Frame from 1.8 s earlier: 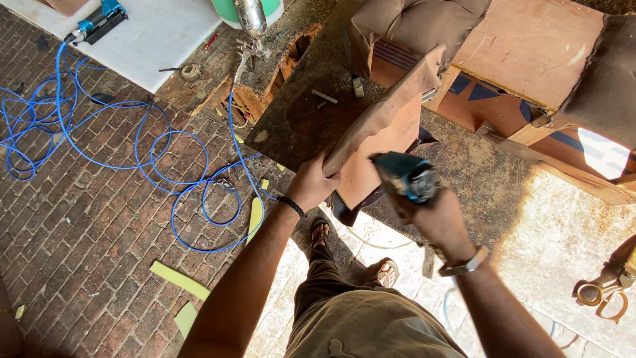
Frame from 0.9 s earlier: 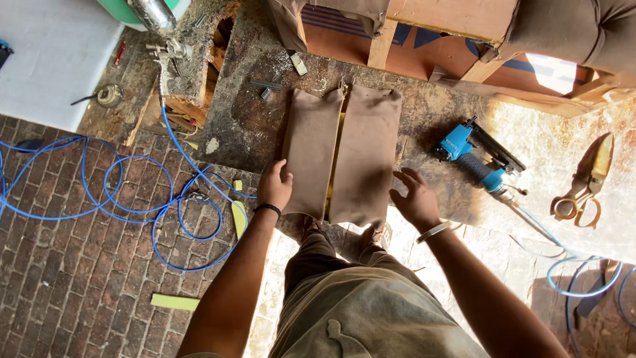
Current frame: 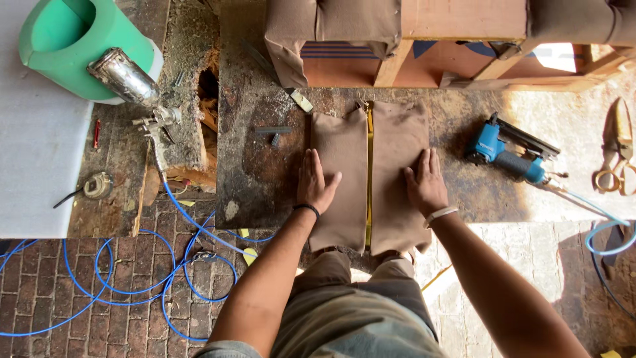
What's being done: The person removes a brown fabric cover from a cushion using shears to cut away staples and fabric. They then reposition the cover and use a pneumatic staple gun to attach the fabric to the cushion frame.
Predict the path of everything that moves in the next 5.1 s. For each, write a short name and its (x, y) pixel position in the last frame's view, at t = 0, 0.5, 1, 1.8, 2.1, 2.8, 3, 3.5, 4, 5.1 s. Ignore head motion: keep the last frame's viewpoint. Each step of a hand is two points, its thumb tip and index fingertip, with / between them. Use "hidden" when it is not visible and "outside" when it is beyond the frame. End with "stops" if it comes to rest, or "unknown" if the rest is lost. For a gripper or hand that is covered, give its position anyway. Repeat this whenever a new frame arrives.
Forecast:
brown fabric-covered cushion panel: (369, 177) (369, 177) (367, 178) (334, 152) (318, 153) (308, 157) (303, 161) (305, 159) (304, 154) (313, 154)
blue pneumatic staple gun: (512, 152) (512, 152) (512, 152) (512, 152) (512, 152) (512, 152) (512, 152) (490, 139) (365, 86) (371, 140)
left hand: (343, 173)/(314, 143) (338, 178)/(308, 149) (326, 194)/(305, 168) (328, 142)/(315, 105) (292, 134)/(296, 108) (308, 137)/(283, 102) (300, 138)/(275, 100) (296, 139)/(269, 93) (300, 137)/(272, 87) (306, 168)/(273, 133)
right hand: (404, 164)/(427, 142) (314, 162)/(325, 126) (398, 206)/(421, 179) (346, 124)/(336, 139) (329, 112)/(315, 129) (319, 122)/(304, 131) (307, 129)/(311, 151) (450, 160)/(482, 129) (346, 106)/(350, 90) (358, 155)/(361, 137)

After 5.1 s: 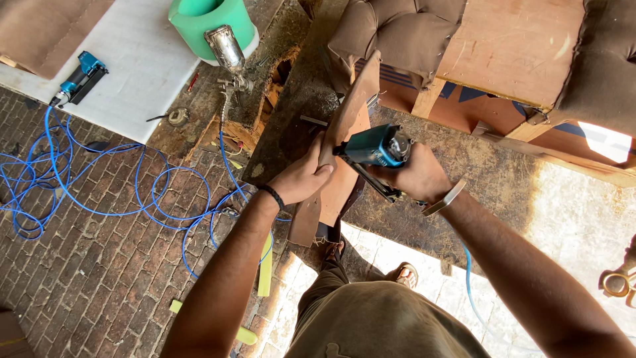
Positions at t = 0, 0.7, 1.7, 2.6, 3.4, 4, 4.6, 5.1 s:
brown fabric-covered cushion panel: (340, 159) (342, 149) (387, 160) (375, 167) (355, 157) (351, 159) (351, 163) (353, 153)
blue pneumatic staple gun: (376, 157) (370, 177) (467, 194) (467, 194) (458, 188) (411, 123) (399, 132) (384, 171)
left hand: (329, 168)/(316, 131) (327, 197)/(314, 132) (319, 144)/(324, 147) (372, 143)/(370, 118) (355, 135)/(355, 87) (350, 136)/(347, 90) (358, 142)/(349, 98) (356, 120)/(358, 94)
right hand: (372, 171)/(384, 159) (366, 191)/(384, 187) (417, 217)/(410, 208) (409, 128)/(395, 122) (422, 187)/(435, 177) (404, 138)/(409, 140) (399, 151)/(404, 143) (385, 190)/(390, 180)

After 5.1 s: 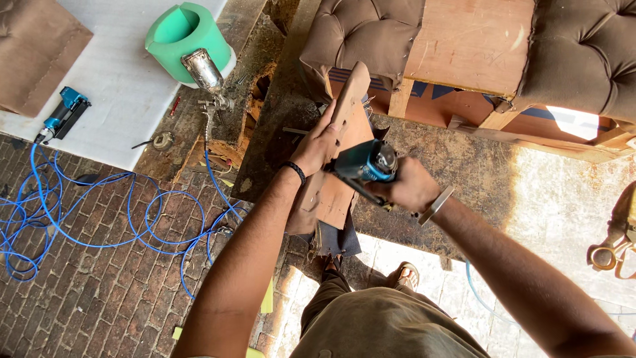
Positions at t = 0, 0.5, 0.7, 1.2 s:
brown fabric-covered cushion panel: (336, 157) (325, 167) (333, 189) (338, 201)
blue pneumatic staple gun: (366, 171) (424, 172) (481, 191) (426, 200)
left hand: (335, 124)/(335, 100) (309, 144)/(307, 129) (291, 174)/(291, 169) (377, 210)/(356, 168)
right hand: (370, 189)/(374, 180) (422, 191)/(425, 175) (462, 204)/(470, 175) (417, 205)/(421, 203)

